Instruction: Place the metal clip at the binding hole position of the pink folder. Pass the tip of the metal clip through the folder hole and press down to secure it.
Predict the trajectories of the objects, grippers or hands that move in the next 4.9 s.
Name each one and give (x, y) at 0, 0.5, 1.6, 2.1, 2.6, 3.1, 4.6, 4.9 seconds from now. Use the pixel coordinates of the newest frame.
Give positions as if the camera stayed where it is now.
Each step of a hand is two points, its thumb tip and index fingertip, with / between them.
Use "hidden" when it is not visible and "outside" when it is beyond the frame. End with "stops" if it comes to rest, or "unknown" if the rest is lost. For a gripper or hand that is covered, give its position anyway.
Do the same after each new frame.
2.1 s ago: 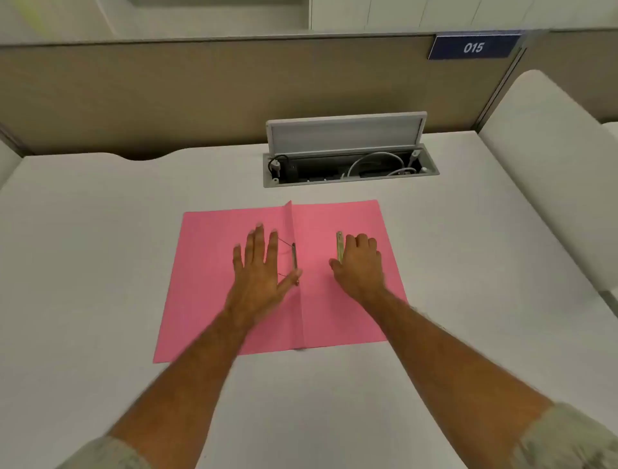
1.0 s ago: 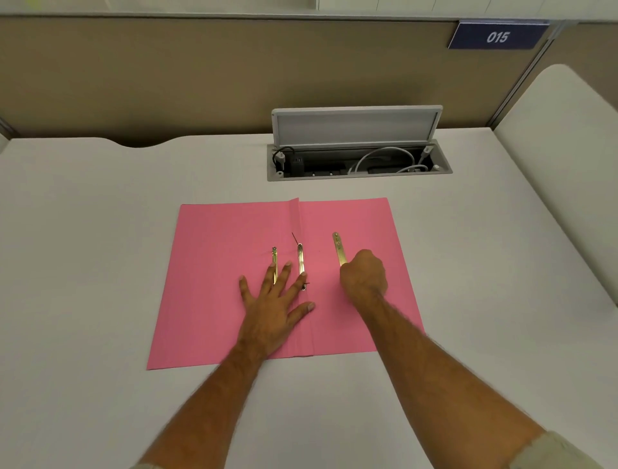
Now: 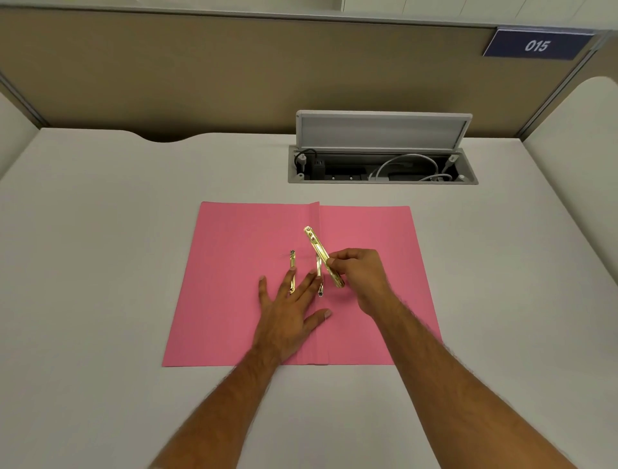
gold metal clip bar: (323, 256) (321, 264) (320, 263) (320, 272) stops
left hand: (328, 308)/(320, 275) (324, 300)/(324, 280) (317, 290)/(326, 285) (302, 296)/(307, 277) (324, 302)/(320, 270) (330, 303)/(325, 266) stops
right hand: (330, 263)/(327, 262) (329, 270)/(325, 271) (324, 264)/(327, 272) (319, 272)/(320, 273) (328, 274)/(323, 269) (328, 266)/(328, 253) (321, 241)/(320, 240) (322, 237)/(326, 239)

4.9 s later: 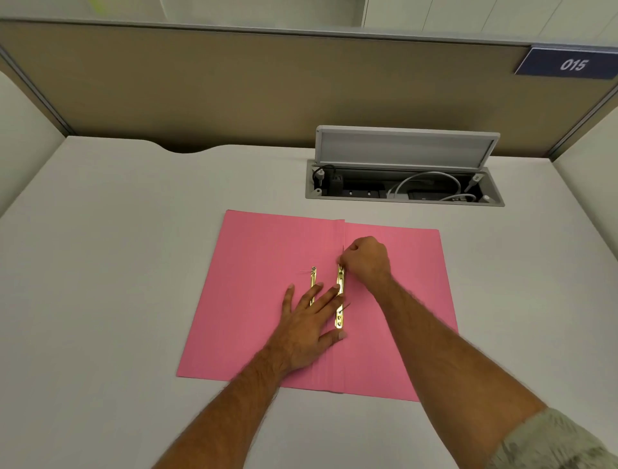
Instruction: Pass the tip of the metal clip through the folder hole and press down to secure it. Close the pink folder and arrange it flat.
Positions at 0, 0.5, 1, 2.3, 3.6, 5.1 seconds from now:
left hand: (345, 328)/(343, 293) (345, 329)/(343, 292) (345, 329)/(341, 291) (342, 337)/(342, 291) (329, 321)/(337, 287) (257, 293)/(204, 283)
right hand: (339, 257)/(343, 260) (347, 281)/(351, 286) (349, 319)/(343, 315) (346, 329)/(338, 334) (340, 313)/(350, 318) (337, 293)/(357, 307)

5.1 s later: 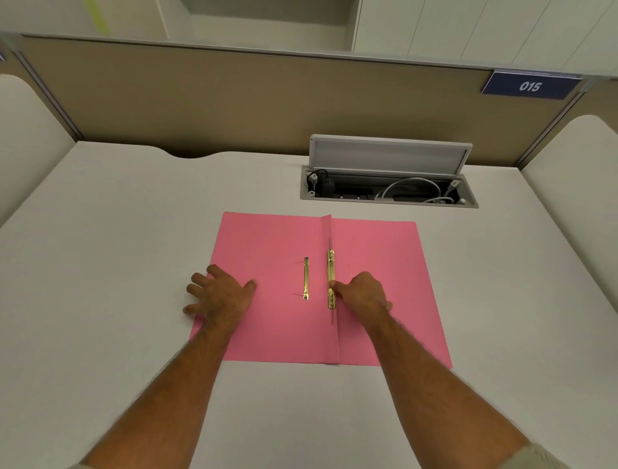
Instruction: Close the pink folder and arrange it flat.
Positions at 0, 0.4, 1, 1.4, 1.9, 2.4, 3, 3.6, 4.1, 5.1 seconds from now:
pink paper folder: (321, 289) (323, 289) (325, 284) (352, 282) (370, 283) (386, 283) (378, 286) (373, 293) (370, 294) (263, 211)
left hand: (256, 281)/(207, 272) (247, 271)/(205, 276) (234, 236)/(232, 241) (315, 204)/(317, 205) (387, 210)/(362, 190) (430, 223)/(408, 193) (404, 285)/(372, 253) (371, 307)/(354, 275) (343, 281)/(333, 271) (223, 205)/(211, 194)
right hand: (329, 281)/(347, 294) (331, 282)/(349, 299) (332, 283)/(350, 298) (333, 281)/(346, 304) (397, 189)/(381, 200) (406, 201)/(402, 193) (432, 243)/(435, 223) (411, 286)/(424, 275) (401, 279)/(422, 277) (302, 205)/(311, 183)

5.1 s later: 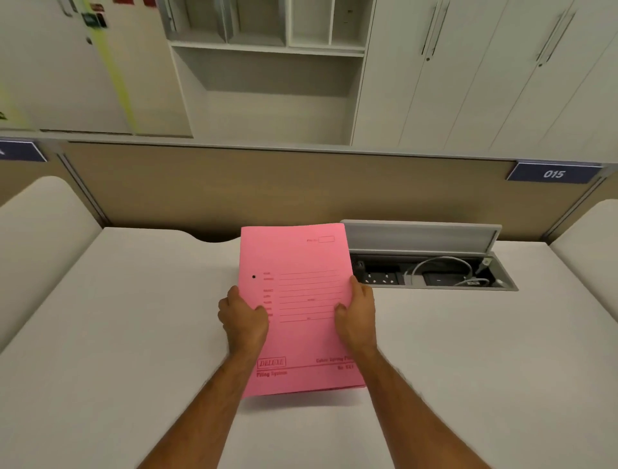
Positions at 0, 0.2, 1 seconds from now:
pink paper folder: (299, 308) (289, 295) (287, 284)
left hand: (260, 307)/(246, 293) (259, 290)/(239, 275) (266, 283)/(248, 271)
right hand: (344, 304)/(350, 279) (326, 294)/(334, 267) (304, 289)/(322, 265)

